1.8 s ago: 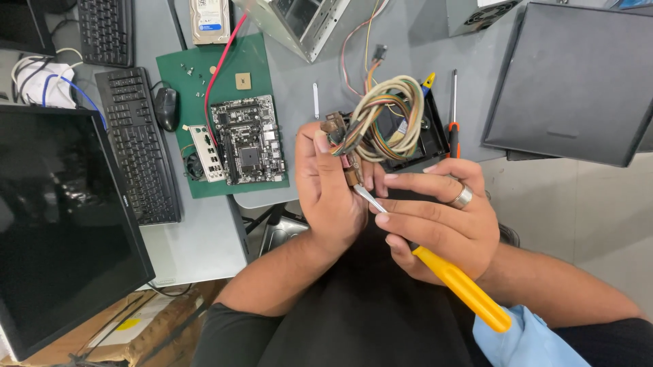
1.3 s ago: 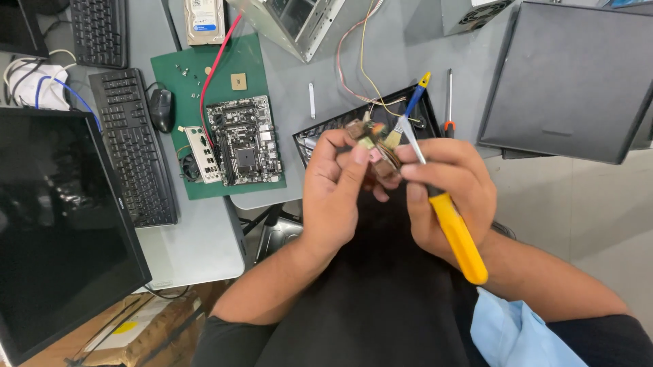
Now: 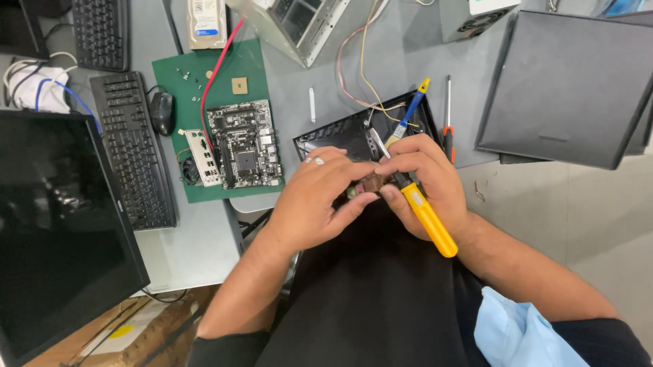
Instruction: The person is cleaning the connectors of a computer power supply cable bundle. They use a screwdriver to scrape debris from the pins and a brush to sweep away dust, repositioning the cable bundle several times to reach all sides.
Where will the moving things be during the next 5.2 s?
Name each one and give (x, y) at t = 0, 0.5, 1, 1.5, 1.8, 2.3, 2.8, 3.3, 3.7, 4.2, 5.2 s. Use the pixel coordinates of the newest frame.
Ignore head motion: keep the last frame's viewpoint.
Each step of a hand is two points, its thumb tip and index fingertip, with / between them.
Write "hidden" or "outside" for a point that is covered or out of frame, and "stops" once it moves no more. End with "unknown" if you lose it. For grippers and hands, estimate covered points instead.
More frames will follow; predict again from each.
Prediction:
coiled cable bundle with connector board: (369, 183) (357, 154) (359, 156) (361, 161) (363, 162) (361, 161) (362, 161) (364, 164) (361, 164) (361, 165) (364, 159)
yellow-handled flathead screwdriver: (412, 195) (435, 212) (422, 214) (419, 218) (420, 216) (419, 218) (419, 215) (417, 215) (416, 218) (415, 220) (426, 222)
left hand: (373, 192)/(374, 166) (366, 167)/(363, 138) (365, 166)/(362, 138) (368, 169)/(363, 144) (368, 170)/(364, 145) (366, 169)/(361, 144) (368, 170)/(362, 146) (368, 172)/(363, 147) (367, 171)/(362, 146) (366, 173)/(361, 148) (369, 168)/(364, 141)
right hand: (387, 181)/(382, 166) (409, 206)/(393, 185) (398, 208)/(386, 190) (391, 205)/(384, 192) (393, 202)/(386, 189) (392, 205)/(384, 190) (393, 200)/(386, 187) (391, 201)/(383, 188) (392, 205)/(383, 193) (390, 206)/(381, 194) (397, 208)/(390, 196)

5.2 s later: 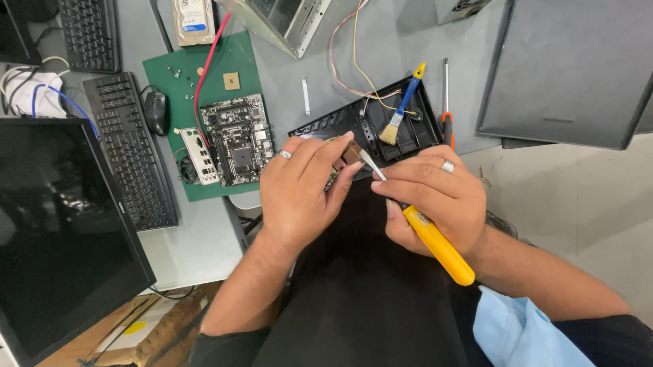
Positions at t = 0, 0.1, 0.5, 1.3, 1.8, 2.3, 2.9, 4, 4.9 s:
yellow-handled flathead screwdriver: (415, 217) (414, 214) (412, 211) (432, 206) (431, 241) (420, 245) (420, 234) (420, 224) (427, 227)
left hand: (356, 163)/(349, 135) (357, 162)/(350, 135) (354, 160)/(347, 132) (358, 165)/(360, 135) (354, 189)/(358, 154) (355, 187)/(355, 152) (360, 180)/(360, 147) (358, 172)/(358, 140) (362, 176)/(361, 144)
right hand: (385, 203)/(378, 191) (385, 202)/(377, 189) (383, 198)/(373, 187) (399, 198)/(383, 186) (401, 233)/(383, 218) (389, 237)/(378, 216) (390, 226)/(381, 207) (388, 212)/(377, 198) (393, 212)/(381, 200)

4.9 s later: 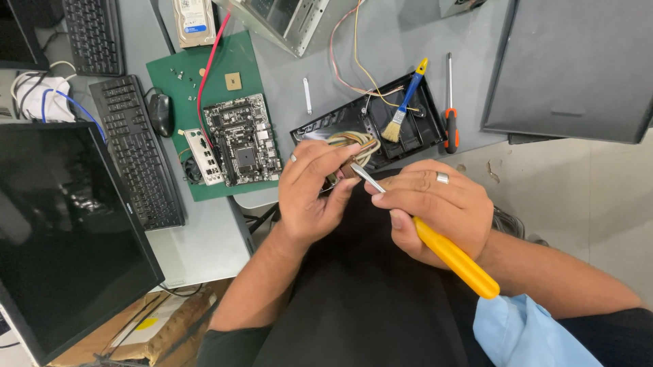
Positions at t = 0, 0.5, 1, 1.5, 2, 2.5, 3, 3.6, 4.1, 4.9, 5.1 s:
yellow-handled flathead screwdriver: (423, 230) (418, 227) (421, 232) (416, 241) (420, 231) (420, 230) (420, 242) (435, 215) stops
left hand: (357, 179)/(357, 146) (354, 175)/(357, 143) (348, 172)/(351, 141) (350, 176)/(352, 143) (359, 179)/(361, 145) (352, 175)/(354, 141) (345, 181)/(347, 148) (353, 174)/(353, 144) (357, 169)/(360, 142) (362, 169)/(364, 139) (362, 164)/(359, 138)
right hand: (389, 215)/(377, 203) (385, 215)/(375, 202) (385, 219)/(375, 207) (382, 229)/(373, 213) (385, 216)/(375, 204) (384, 217)/(373, 202) (392, 229)/(375, 218) (400, 200)/(384, 185) (397, 190)/(385, 181) (402, 186)/(385, 178) (399, 190)/(386, 185)

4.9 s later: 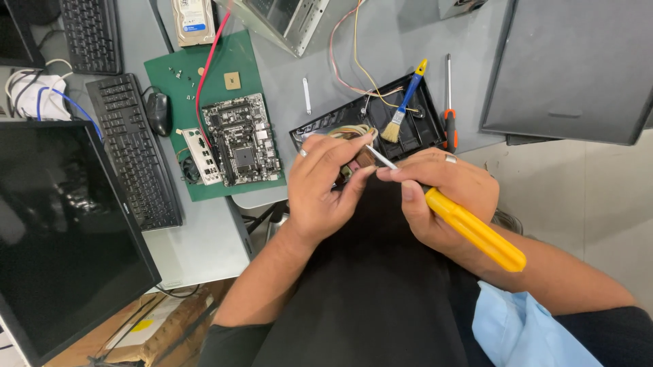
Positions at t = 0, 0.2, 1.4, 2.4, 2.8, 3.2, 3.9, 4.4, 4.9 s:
coiled cable bundle with connector board: (360, 156) (355, 153) (333, 175) (339, 169) (321, 144) (326, 134) (310, 117) (321, 141) (312, 132)
yellow-handled flathead screwdriver: (443, 206) (440, 210) (428, 90) (515, 137) (462, 173) (443, 185) (442, 201) (452, 195) (460, 180)
blue and yellow paintbrush: (405, 100) (405, 100) (422, 96) (441, 131) (425, 149) (412, 153) (403, 171) (405, 170) (408, 153)
left hand: (366, 166)/(368, 136) (366, 161)/(363, 134) (341, 183)/(341, 159) (355, 168)/(354, 153) (333, 148)/(332, 130) (332, 138)/(330, 118) (331, 138)/(327, 118) (335, 138)/(328, 129) (327, 163)/(326, 137)
right hand: (407, 181)/(389, 174) (404, 186)/(391, 181) (417, 91)/(429, 95) (465, 130)/(451, 118) (415, 154)/(394, 149) (403, 166)/(384, 149) (401, 172)/(379, 157) (407, 173)/(382, 157) (413, 157)/(394, 141)

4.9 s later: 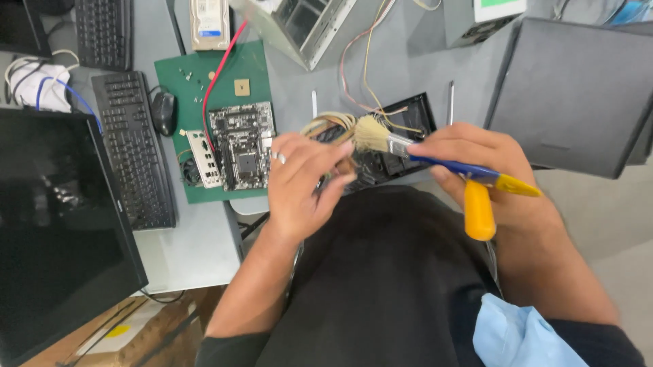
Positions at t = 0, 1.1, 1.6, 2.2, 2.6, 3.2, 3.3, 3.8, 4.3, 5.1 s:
coiled cable bundle with connector board: (338, 138) (348, 149) (355, 149) (356, 148) (364, 159) (357, 164) (358, 160) (376, 169) (381, 182) (385, 207)
yellow-handled flathead screwdriver: (476, 194) (524, 191) (526, 170) (519, 169) (498, 166) (438, 128) (450, 122) (538, 197) (509, 238) (504, 275)
blue and yellow paintbrush: (444, 162) hidden hidden hidden (492, 151) (415, 126) (425, 109) stops
left hand: (349, 169)/(350, 144) (364, 183)/(361, 171) (369, 176)/(366, 163) (369, 174)/(365, 161) (367, 168)/(370, 146) (360, 184)/(366, 156) (359, 185)/(365, 157) (363, 209)/(376, 181) (364, 229)/(381, 199) (380, 235)/(404, 208)
right hand: (432, 169)/(414, 153) (475, 181)/(454, 166) (478, 164)/(455, 152) (468, 159)/(447, 150) (455, 160)/(433, 152) (424, 126)/(424, 144) (433, 121)/(431, 144) (481, 191)/(459, 188) (449, 233)/(427, 222) (433, 246)/(431, 251)

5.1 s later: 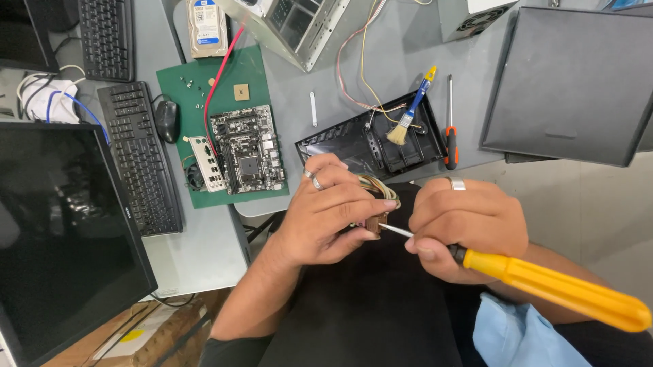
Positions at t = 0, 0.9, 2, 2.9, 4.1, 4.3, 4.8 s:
coiled cable bundle with connector board: (374, 204) (371, 208) (368, 202) (371, 200) (343, 188) (344, 186) (347, 181)
yellow-handled flathead screwdriver: (490, 265) (470, 257) (454, 239) (451, 241) (434, 238) (435, 237) (435, 225)
left hand: (370, 231)/(393, 204) (371, 215)/(387, 194) (369, 208)/(384, 189) (371, 206)/(384, 185) (365, 190)/(356, 172) (366, 190)/(358, 172) (364, 188)/(361, 163)
right hand: (418, 240)/(419, 246) (400, 221)/(417, 229) (391, 205)/(404, 213) (394, 205)/(405, 215) (393, 213)/(382, 207) (394, 211)/(381, 208) (388, 201)/(378, 200)

